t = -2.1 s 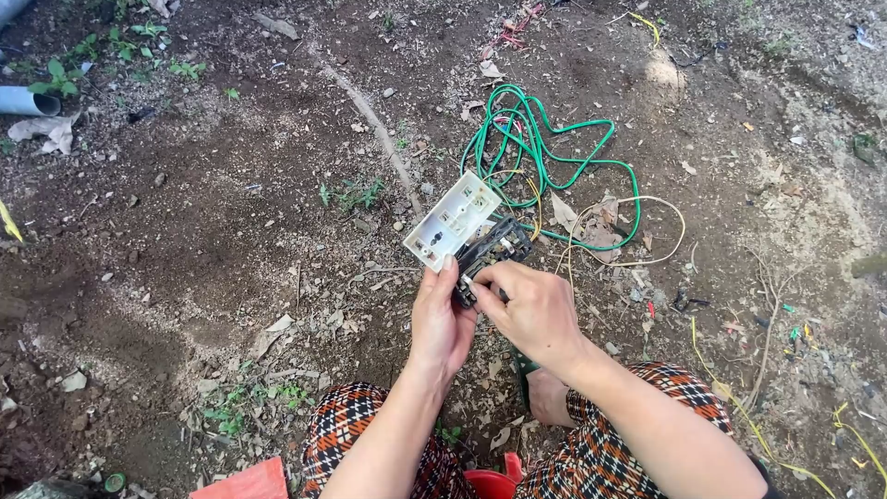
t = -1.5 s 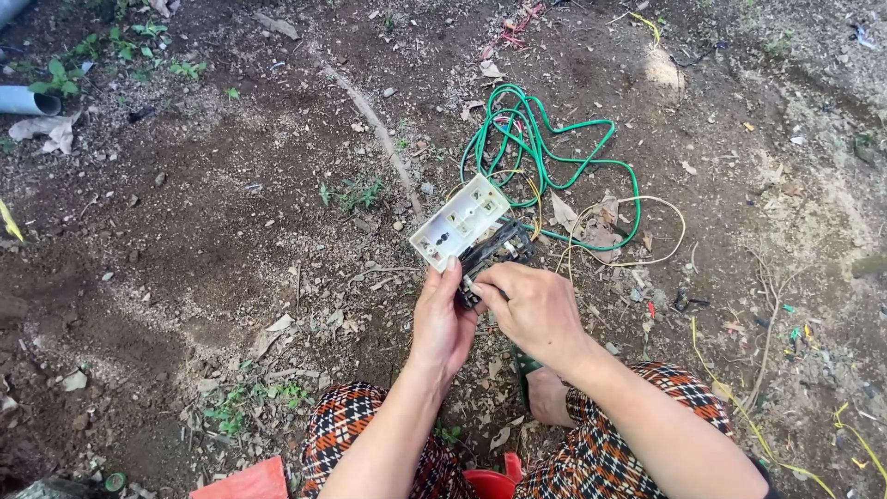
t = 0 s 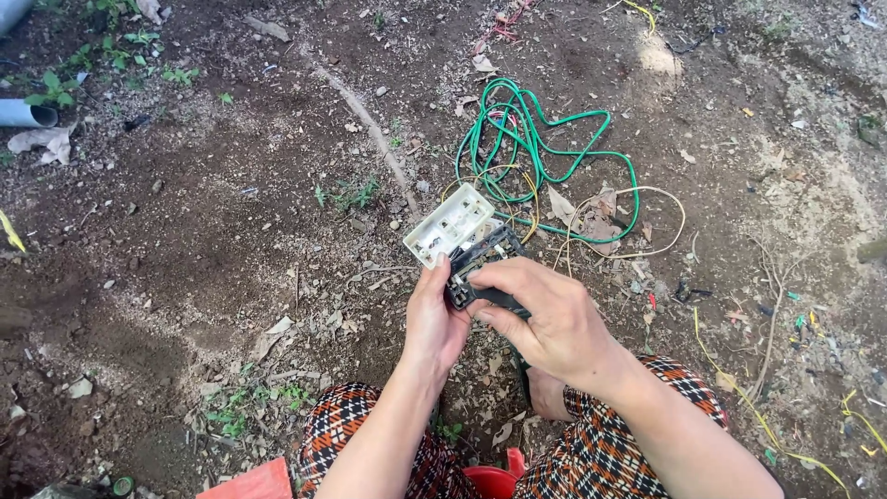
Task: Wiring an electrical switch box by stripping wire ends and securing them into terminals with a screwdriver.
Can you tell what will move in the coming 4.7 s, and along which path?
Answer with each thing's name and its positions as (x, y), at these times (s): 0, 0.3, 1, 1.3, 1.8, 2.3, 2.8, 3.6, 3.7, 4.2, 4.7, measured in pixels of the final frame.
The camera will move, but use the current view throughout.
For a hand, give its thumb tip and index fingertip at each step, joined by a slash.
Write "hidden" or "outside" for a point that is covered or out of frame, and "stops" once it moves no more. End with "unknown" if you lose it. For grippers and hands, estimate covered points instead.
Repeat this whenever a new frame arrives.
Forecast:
black-handled screwdriver: (491, 295) (497, 291) (493, 290) (492, 294) (495, 285) (491, 289) (497, 278) (500, 275) (500, 275) (504, 281) (501, 288)
right hand: (481, 306)/(474, 282) (477, 302)/(482, 277) (484, 295)/(472, 280) (483, 304)/(473, 284) (481, 306)/(482, 276) (484, 304)/(480, 280) (492, 283)/(494, 265) (495, 283)/(497, 268) (497, 281)/(499, 266) (502, 287)/(505, 269) (491, 297)/(504, 279)

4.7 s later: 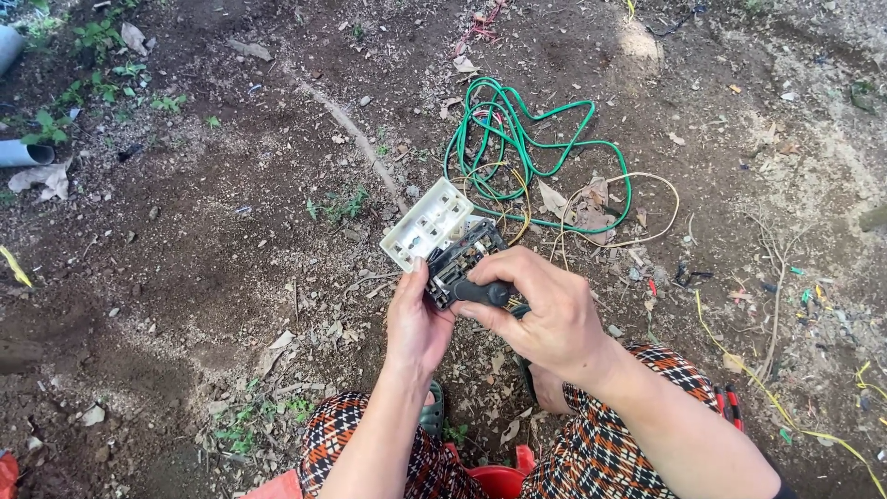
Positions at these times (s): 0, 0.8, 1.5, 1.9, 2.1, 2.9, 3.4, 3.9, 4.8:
black socket with open cream cover: (446, 244) (444, 247) (444, 245) (449, 241) (448, 240) (448, 237) (449, 237) (443, 238) (426, 243)
black-handled screwdriver: (478, 292) (475, 294) (479, 292) (473, 295) (478, 288) (474, 285) (471, 289) (473, 280) (457, 298)
left hand: (410, 261)/(434, 253) (411, 262)/(430, 262) (410, 259)/(429, 259) (420, 255)/(435, 253) (419, 257)/(435, 253) (420, 252)/(432, 247) (423, 252)/(431, 245) (410, 255)/(427, 250) (395, 263)/(414, 258)
right hand: (469, 302)/(480, 283) (469, 309)/(468, 285) (479, 311)/(472, 285) (480, 310)/(471, 300) (479, 302)/(476, 272) (467, 298)/(474, 276) (457, 296)/(457, 283) (460, 281)/(472, 267) (450, 301)/(458, 289)

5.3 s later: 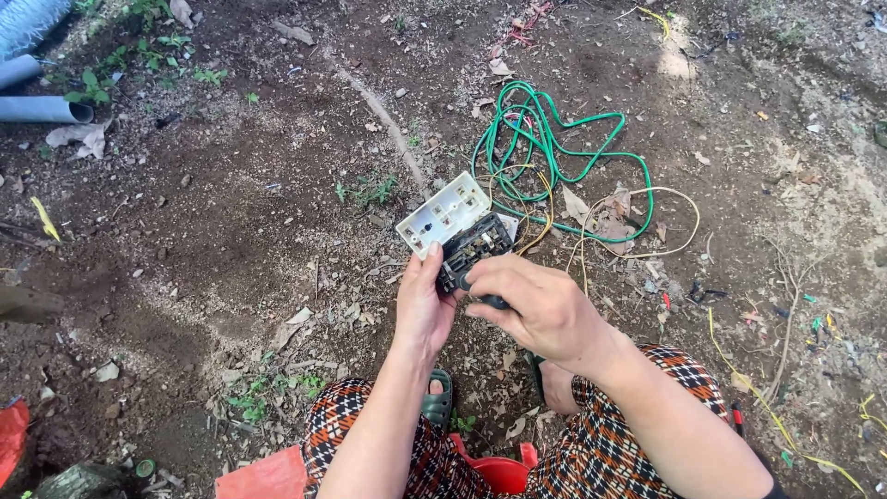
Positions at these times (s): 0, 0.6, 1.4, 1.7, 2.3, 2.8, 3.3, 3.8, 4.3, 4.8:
black socket with open cream cover: (457, 234) (428, 239) (309, 317) (315, 310) (449, 265) (477, 264) (488, 269) stops
black-handled screwdriver: (488, 297) (545, 234) (631, 200) (735, 264) (636, 249) (587, 302) (627, 303) (672, 305) hidden hidden
long pale yellow cord: (658, 254) (658, 254) (658, 254) (658, 254) (658, 254) (658, 254) (560, 266) (608, 238) (568, 247) (575, 232)
left hand: (429, 251)/(439, 244) (400, 254)/(416, 250) (250, 333)/(277, 316) (268, 325)/(282, 310) (431, 267)/(434, 270) (462, 264)/(454, 264) (456, 266)/(448, 261) (460, 276)/(454, 262) (460, 278)/(458, 268) (459, 278)/(460, 271)
right hand: (470, 300)/(470, 292) (543, 231)/(561, 215) (676, 169)/(675, 169) (758, 260)/(783, 245) (644, 227)/(643, 227) (574, 300)/(572, 295) (568, 371)/(571, 375) (659, 291)/(661, 291) (598, 280)/(595, 275) (538, 245)/(542, 228)

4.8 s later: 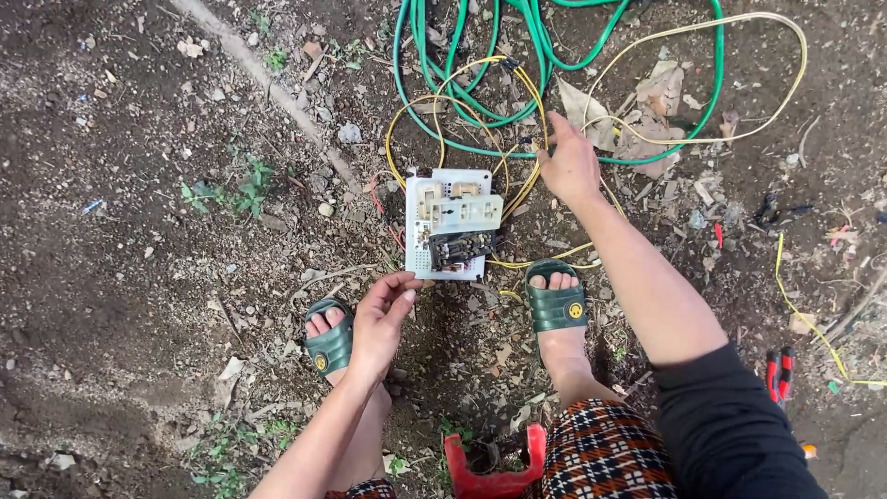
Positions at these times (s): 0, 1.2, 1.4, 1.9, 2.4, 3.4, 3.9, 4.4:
black-handled screwdriver: hidden (578, 224) (575, 171) (605, 169) hidden hidden (620, 378) (597, 389)
long pale yellow cord: (610, 122) (579, 152) (590, 134) (588, 140) (606, 152) stops
looped dark yellow wires: (528, 83) (528, 83) (528, 83) (528, 83) (494, 94) (577, 176) stops
left hand: (412, 294)/(414, 274) (418, 292)/(416, 272) (417, 291)/(416, 272) (422, 290)/(423, 272) (422, 289)/(425, 272) (322, 335)/(325, 312) unknown
right hand: (543, 155)/(552, 115) (553, 185)/(553, 182) (562, 178)/(558, 163) (587, 174)/(585, 160) (516, 135)/(520, 112) (573, 349)/(551, 314) (603, 386)/(605, 365) (624, 452)/(619, 430)

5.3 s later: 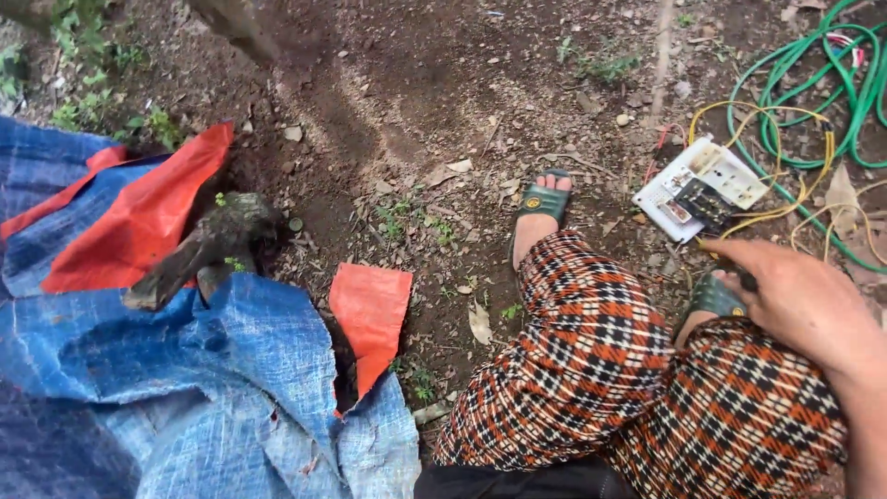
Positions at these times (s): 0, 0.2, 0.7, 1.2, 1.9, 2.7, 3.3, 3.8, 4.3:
black-handled screwdriver: (743, 279) (741, 277) hidden hidden hidden outside outside hidden hidden
left hand: (430, 452)/(431, 438) (429, 435)/(432, 421) (518, 225)/(534, 207) (535, 234)/(536, 226) (514, 225)/(512, 215) (458, 206)/(471, 199) (467, 215)/(476, 205) (471, 211)/(484, 203) (480, 212)/(490, 202)
right hand: (728, 286)/(715, 242) (727, 283)/(711, 238) outside outside outside outside outside outside outside

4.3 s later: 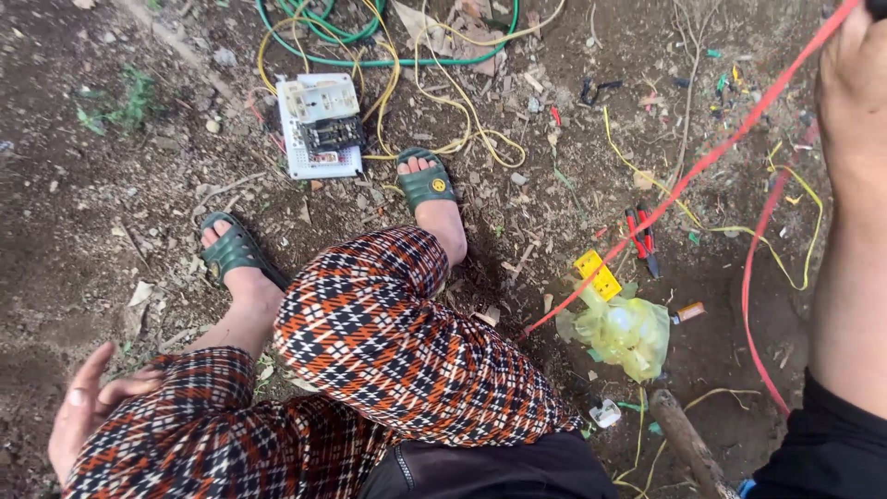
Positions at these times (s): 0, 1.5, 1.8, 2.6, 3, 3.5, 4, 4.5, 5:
long red wire: (834, 21) (541, 135) (541, 135) (541, 135) (555, 142) (553, 151) (540, 129) (529, 111) (561, 132)
red plastic stool: hidden (418, 384) (415, 378) hidden hidden hidden (412, 329) (412, 329) hidden
left hand: (80, 388)/(111, 347) (370, 374)/(394, 362) (360, 367)/(389, 360) (275, 291)/(295, 258) (273, 298)/(295, 259) (240, 299)/(272, 253) (198, 283)/(242, 255) (216, 301)/(246, 270) (354, 309)/(347, 312)
right hand: (852, 3)/(839, 20) (399, 194)/(398, 180) (412, 203)/(404, 186) (626, 386)/(633, 374) (573, 387)/(569, 389) (632, 371)/(630, 377) (444, 312)/(447, 301) (420, 318)/(425, 324) (509, 336)/(509, 345)

